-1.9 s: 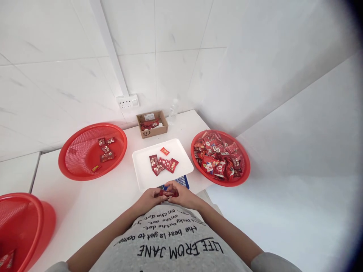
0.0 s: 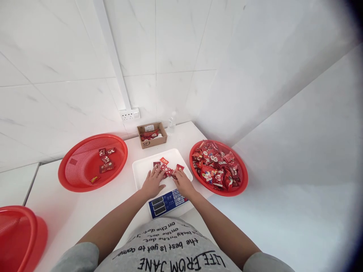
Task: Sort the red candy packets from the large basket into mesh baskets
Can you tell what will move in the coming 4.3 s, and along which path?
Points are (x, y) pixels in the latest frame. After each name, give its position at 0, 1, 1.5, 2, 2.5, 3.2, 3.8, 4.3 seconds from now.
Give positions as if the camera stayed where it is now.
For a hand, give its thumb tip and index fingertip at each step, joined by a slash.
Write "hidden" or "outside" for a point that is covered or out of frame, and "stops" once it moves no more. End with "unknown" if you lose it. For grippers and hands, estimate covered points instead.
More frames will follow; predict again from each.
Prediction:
dark red candy packet: (174, 176) (174, 179) (176, 174) (170, 180) (172, 177) (169, 185) (180, 173) (165, 199)
dark red candy packet: hidden (162, 173) (159, 174) (161, 179) (160, 179) (159, 184) (160, 178) (157, 179)
left hand: (164, 185)/(165, 170) (160, 179)/(163, 173) (157, 178)/(158, 171) (157, 185)/(160, 176) (158, 182)/(158, 172) (157, 188)/(159, 182) (159, 180)/(161, 171) (167, 200)/(165, 203)
right hand: (174, 179)/(171, 174) (174, 182)/(170, 176) (176, 177)/(173, 172) (171, 182)/(167, 179) (173, 180)/(170, 177) (169, 188)/(165, 185) (178, 176)/(177, 176) (163, 206)/(162, 206)

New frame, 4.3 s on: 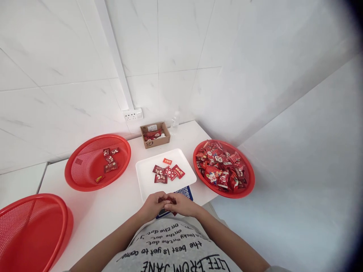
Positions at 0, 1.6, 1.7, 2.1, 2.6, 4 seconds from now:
red mesh basket: (98, 162) hidden (61, 184) (95, 177) (104, 165) (104, 165)
dark red candy packet: (168, 199) (177, 193) (177, 193) (177, 191) (180, 186) hidden
dark red candy packet: (161, 179) (161, 179) (161, 179) (161, 179) (161, 179) (157, 171)
right hand: (166, 207)/(166, 207) (173, 194)/(172, 194) (172, 194)/(172, 193) (173, 193)/(172, 192) (178, 185)/(176, 187) (179, 176)/(181, 169)

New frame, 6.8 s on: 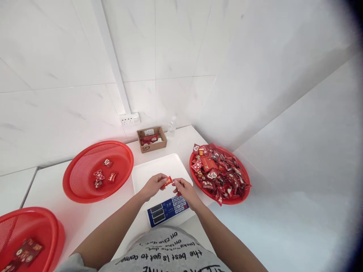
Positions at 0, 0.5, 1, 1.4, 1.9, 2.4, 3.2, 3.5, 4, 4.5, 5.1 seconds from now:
small orange-red candy packet: (168, 181) (164, 189) (104, 168) stops
dark red candy packet: (178, 192) (167, 199) (175, 190) (164, 192) (152, 175) stops
small orange-red candy packet: hidden hidden hidden hidden hidden (223, 191) (161, 182) (161, 182) hidden hidden (165, 182)
dark red patterned candy packet: hidden hidden hidden hidden hidden hidden hidden hidden hidden (238, 171) (178, 174)
left hand: (168, 178)/(169, 181) (165, 192)/(163, 202) (122, 174)/(127, 174) (165, 187)/(166, 191) (150, 188)/(151, 186) (151, 192)/(153, 191) (165, 193)/(167, 180) (163, 188)/(166, 181) (164, 189)/(163, 179) (164, 192)/(163, 180) (158, 196)/(159, 184)
right hand: (174, 181)/(172, 183) (165, 188)/(165, 194) (173, 193)/(172, 179) (159, 202)/(162, 177) (211, 196)/(215, 184) (224, 189)/(225, 184) (208, 175)/(209, 165) (230, 182)/(237, 174) (240, 176)/(240, 170) (237, 171)/(237, 163) (176, 173)/(175, 171)

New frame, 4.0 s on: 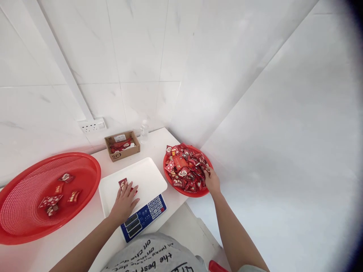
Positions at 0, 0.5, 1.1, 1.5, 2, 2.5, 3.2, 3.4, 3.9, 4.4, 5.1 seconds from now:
dark red patterned candy packet: hidden (203, 166) (152, 178) (157, 175) (151, 184) (139, 191) (142, 190) (147, 188) stops
left hand: (138, 198)/(137, 187) (138, 201)/(137, 188) (132, 207)/(133, 194) (135, 206)/(137, 192) (135, 203)/(135, 188) (134, 198)/(128, 182) (129, 202)/(128, 190) (129, 200)/(129, 189) (129, 195)/(129, 186) (127, 200)/(127, 187) (134, 193)/(133, 183)
right hand: (206, 170)/(205, 165) (202, 166)/(201, 159) (149, 179)/(148, 176) (154, 175)/(154, 174) (148, 183)/(148, 180) (146, 196)/(141, 187) (145, 198)/(139, 189) (148, 195)/(144, 186) (150, 196)/(145, 185) (149, 194)/(144, 184) (149, 196)/(148, 183)

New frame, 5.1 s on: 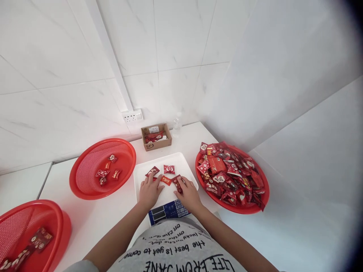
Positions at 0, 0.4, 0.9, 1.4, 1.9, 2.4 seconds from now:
small orange-red candy packet: (166, 180) (168, 187) (165, 190) (165, 191) stops
dark red patterned candy packet: (178, 184) (176, 184) (170, 182) (171, 182) (168, 178) (174, 178)
red and gold candy packet: (155, 180) (157, 185) (158, 187) (158, 184) (161, 182) hidden
left hand: (162, 184)/(162, 175) (161, 191)/(165, 185) (156, 190)/(161, 183) (162, 189)/(156, 171) (167, 189)/(161, 169) (174, 189)/(170, 171)
right hand: (177, 191)/(177, 178) (176, 194)/(175, 179) (174, 193)/(170, 181) (172, 191)/(171, 176) (169, 187)/(167, 173) (179, 193)/(179, 181)

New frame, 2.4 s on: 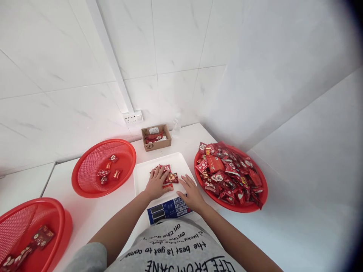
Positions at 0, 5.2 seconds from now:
left hand: (173, 188)/(169, 170) (174, 253)/(188, 254)
right hand: (178, 192)/(177, 180) (169, 206)/(166, 202)

